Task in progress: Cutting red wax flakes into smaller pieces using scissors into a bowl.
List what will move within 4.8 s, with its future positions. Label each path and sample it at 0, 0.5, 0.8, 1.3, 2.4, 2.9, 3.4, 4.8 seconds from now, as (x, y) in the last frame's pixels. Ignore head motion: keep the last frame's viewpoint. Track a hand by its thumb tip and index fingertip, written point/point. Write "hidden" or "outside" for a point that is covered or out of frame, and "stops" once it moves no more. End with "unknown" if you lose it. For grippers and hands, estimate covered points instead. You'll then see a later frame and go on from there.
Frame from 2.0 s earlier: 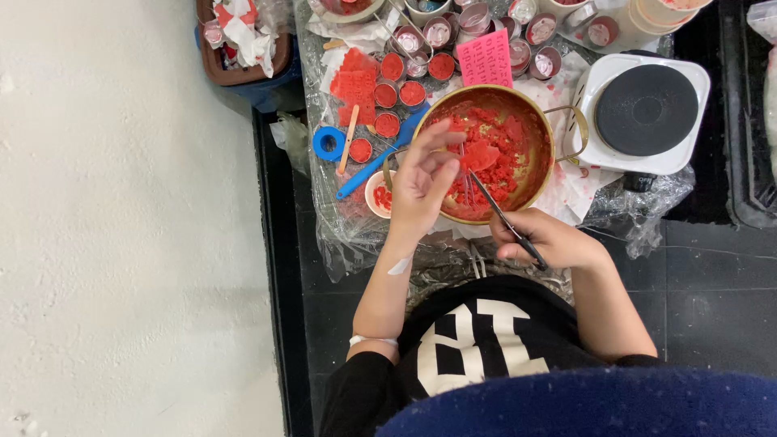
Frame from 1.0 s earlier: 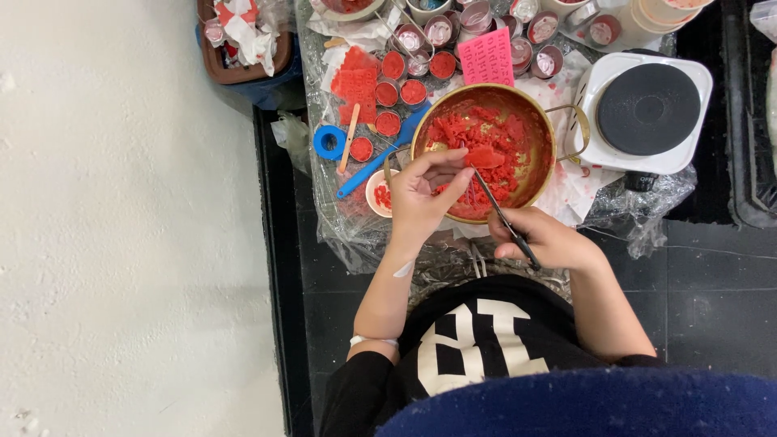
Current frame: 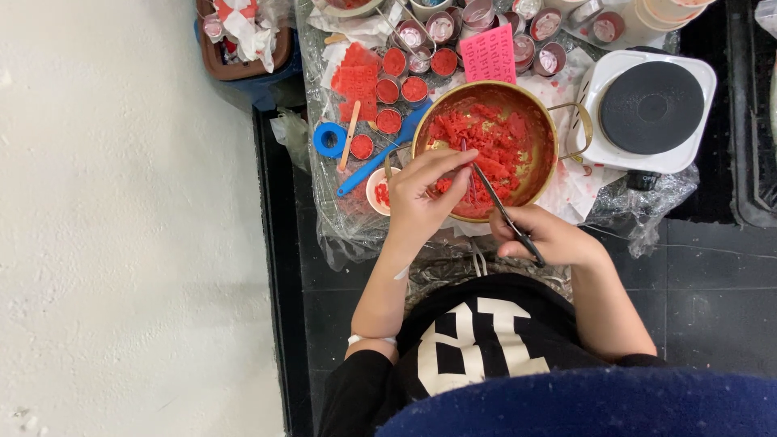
black-handled scissors: (501, 211) (502, 212) (504, 213) (504, 214) (531, 181) (508, 197) (503, 211) (505, 217)
red wax flake: (484, 164) (468, 169) (467, 169) (470, 170) hidden hidden hidden hidden
left hand: (467, 172)/(471, 150) (464, 172)/(463, 138) (464, 175)/(446, 135) (467, 175)/(456, 147) (487, 189)/(486, 165) (454, 154)/(457, 145) (461, 157)/(455, 128) (468, 167)/(468, 141)
right hand: (499, 257)/(516, 238) (499, 255)/(517, 238) (503, 257)/(522, 239) (499, 256)/(520, 238) (512, 214)/(529, 213) (498, 233)/(507, 229) (494, 249)/(510, 240) (503, 259)/(521, 247)

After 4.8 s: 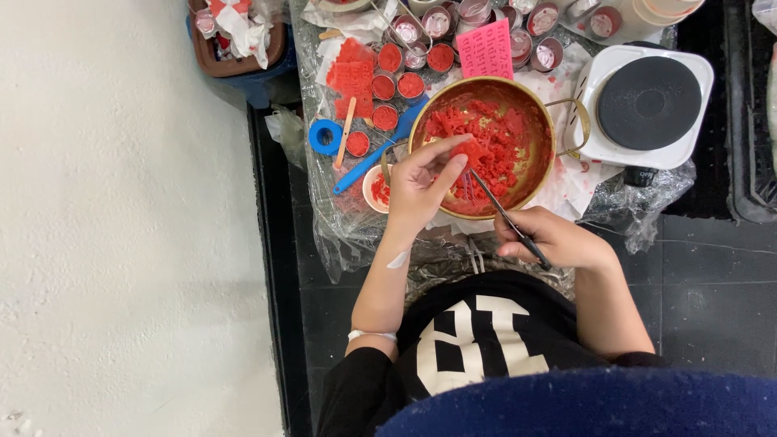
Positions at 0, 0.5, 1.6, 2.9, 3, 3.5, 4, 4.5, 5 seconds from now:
black-handled scissors: (501, 212) (501, 211) (497, 223) (490, 154) (497, 149) (517, 132) (503, 118) (489, 118) (489, 118)
pink tweezers: (467, 182) (467, 182) (467, 182) (467, 182) (467, 182) (467, 182) (467, 182) (462, 167) (519, 128)
red wax flake: (466, 153) (467, 150) (482, 183) hidden hidden (479, 161) (443, 149) (448, 152) (458, 147)
left hand: (464, 162)/(464, 136) (460, 159)/(461, 136) (477, 189)/(492, 174) (451, 155)/(464, 122) (454, 159)/(468, 125) (473, 170)/(475, 154) (440, 157)/(442, 145) (442, 156)/(440, 139) (451, 151)/(452, 140)
right hand: (500, 254)/(517, 242) (497, 257)/(512, 240) (502, 264)/(521, 251) (465, 177)/(469, 161) (467, 172)/(473, 163) (483, 165)/(486, 164) (508, 162)/(515, 114) (456, 164)/(473, 158) (532, 114)/(527, 108)

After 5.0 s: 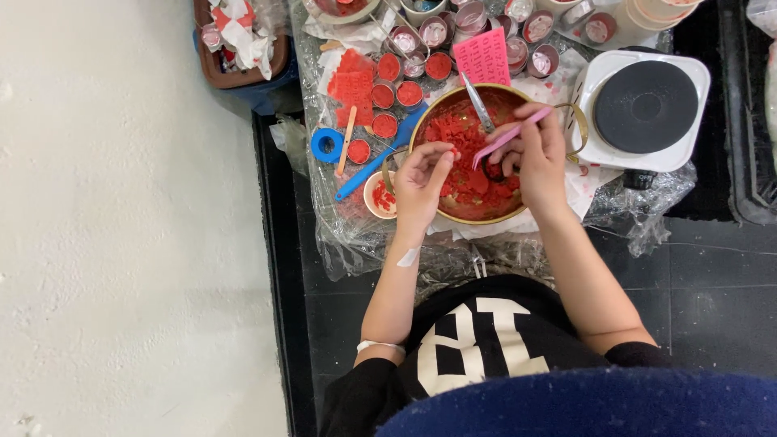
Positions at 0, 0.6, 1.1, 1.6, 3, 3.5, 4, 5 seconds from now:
pink tweezers: (512, 134) (515, 145) (509, 144) (508, 141) (519, 140) (510, 149) stops
red wax flake: (455, 154) (460, 154) (463, 154) (465, 156) (463, 159) (461, 158) (467, 165) (467, 166)
left hand: (449, 157)/(450, 147) (455, 160)/(456, 148) (457, 159)/(457, 149) (458, 163)/(459, 153) (458, 164)/(460, 154) (452, 163)/(455, 152) (458, 169)/(465, 162) (458, 170)/(465, 164)
right hand: (526, 120)/(521, 115) (492, 152)/(501, 137) (492, 156)/(503, 139) (491, 154)/(490, 138) (495, 148)/(511, 138) (493, 159)/(511, 148) (494, 160)/(513, 150) (497, 157)/(520, 147)

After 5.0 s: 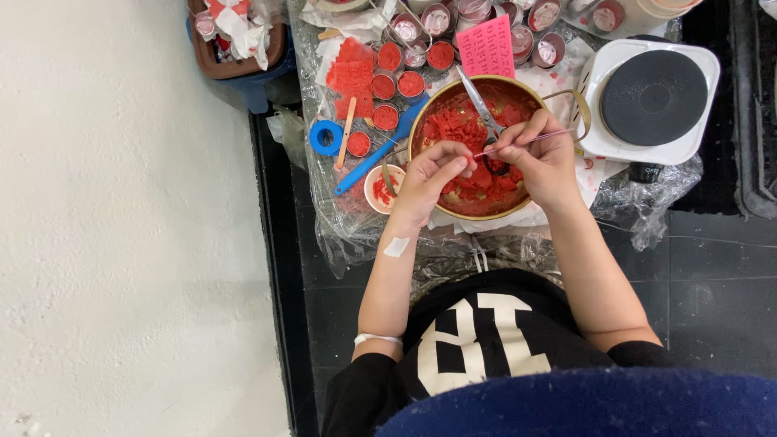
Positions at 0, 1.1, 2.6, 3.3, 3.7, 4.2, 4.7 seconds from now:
right hand: (502, 149)/(525, 138) (483, 162)/(481, 158) (495, 144)/(504, 138) (486, 156)/(496, 150) stops

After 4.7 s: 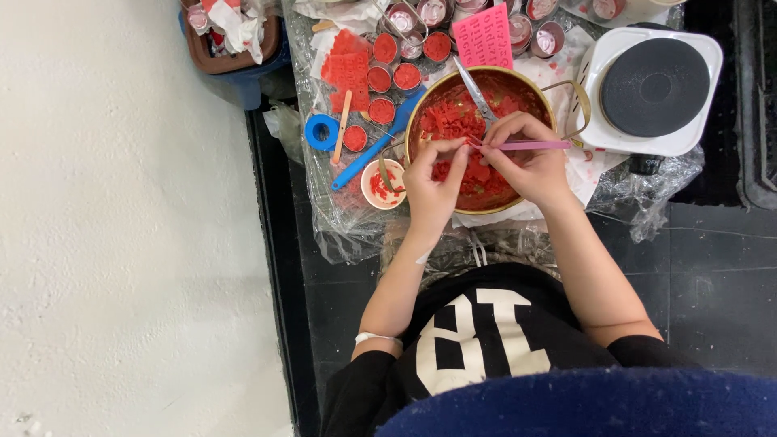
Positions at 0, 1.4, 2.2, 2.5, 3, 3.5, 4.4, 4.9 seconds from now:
pink tweezers: (521, 146) (515, 130) (523, 124) (513, 125) (510, 122) (520, 117) (491, 162) (496, 145)
red wax flake: hidden hidden hidden hidden hidden hidden (439, 176) (470, 161)
left hand: (465, 151)/(463, 142) (459, 145)/(461, 142) (460, 147)/(464, 141) (463, 149)/(464, 144) (467, 156)/(467, 142) (451, 157)/(449, 150) (449, 179)/(442, 166) (462, 167)/(465, 153)
right hand: (485, 148)/(497, 143) (493, 140)/(504, 118) (496, 132)/(511, 120) (479, 148)/(476, 135) (478, 147)/(477, 144) (502, 126)/(495, 132) (482, 167)/(490, 161) (485, 155)/(485, 161)

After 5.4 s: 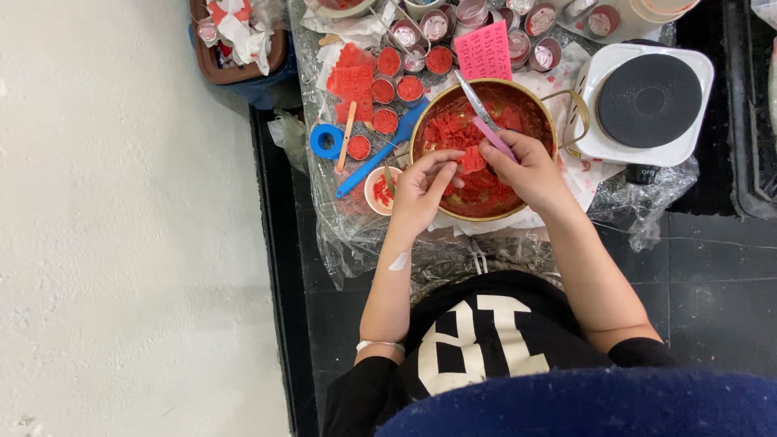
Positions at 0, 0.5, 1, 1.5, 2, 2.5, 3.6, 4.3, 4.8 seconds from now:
black-handled scissors: (488, 123) (488, 123) (482, 134) (490, 158) (466, 183) (468, 180) (464, 185) stops
pink tweezers: (497, 141) (473, 168) (447, 198) stops
red wax flake: (471, 159) (442, 149) (446, 152) (439, 146) (444, 150) (448, 153) (425, 140) (412, 134) (416, 131)
left hand: (452, 167)/(461, 156) (435, 154)/(426, 130) (442, 164)/(432, 149) (440, 157)/(439, 146) (446, 155)/(438, 144) (450, 157)/(446, 146) (424, 145)/(427, 133) (409, 141)/(413, 128) (415, 139)/(419, 123)
right hand: (485, 150)/(481, 155) (475, 166)/(470, 152) (494, 169)/(506, 125) (481, 189)/(492, 142) (474, 222)/(459, 186) (476, 215)/(465, 187) (474, 220)/(463, 198) (476, 229)/(464, 207) (474, 227)/(466, 206)

